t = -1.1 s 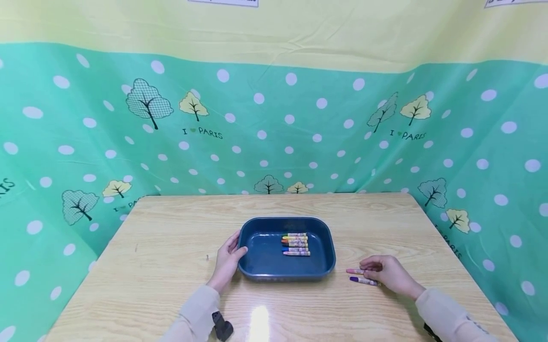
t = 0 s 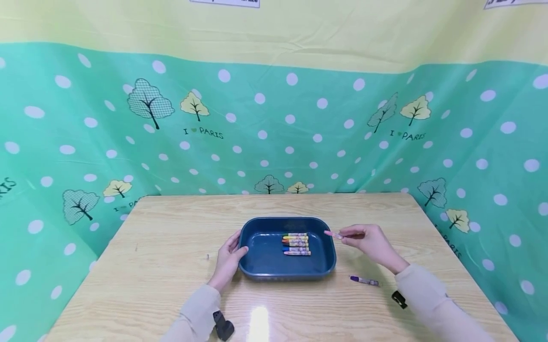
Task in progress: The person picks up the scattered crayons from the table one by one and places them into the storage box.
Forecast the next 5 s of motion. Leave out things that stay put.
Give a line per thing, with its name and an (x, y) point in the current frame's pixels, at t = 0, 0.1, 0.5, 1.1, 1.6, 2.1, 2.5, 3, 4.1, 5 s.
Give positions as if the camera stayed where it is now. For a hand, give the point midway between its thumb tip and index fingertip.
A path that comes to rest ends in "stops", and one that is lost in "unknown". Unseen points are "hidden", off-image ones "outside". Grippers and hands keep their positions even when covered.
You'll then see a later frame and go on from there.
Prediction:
pink crayon: (335, 235) (329, 236) (305, 240) (292, 249) (292, 254) (296, 273) hidden hidden hidden hidden
purple crayon: (365, 280) (365, 280) (365, 280) (365, 280) (365, 280) (365, 280) (365, 280) (365, 280) (359, 278) (355, 256)
right hand: (340, 239) (333, 239) (309, 243) (293, 252) (293, 254) (291, 246) (289, 243) (328, 239) (359, 279) (355, 259)

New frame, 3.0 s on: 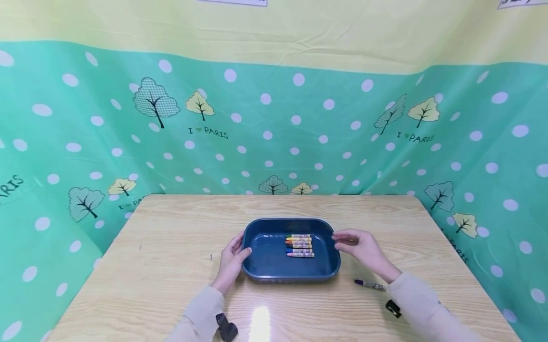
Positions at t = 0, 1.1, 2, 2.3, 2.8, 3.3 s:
purple crayon: (369, 284) (364, 282) (361, 260) (350, 247) (316, 246) (297, 258)
right hand: (332, 242) (364, 282) (360, 263) (349, 249) (315, 248) (294, 260)

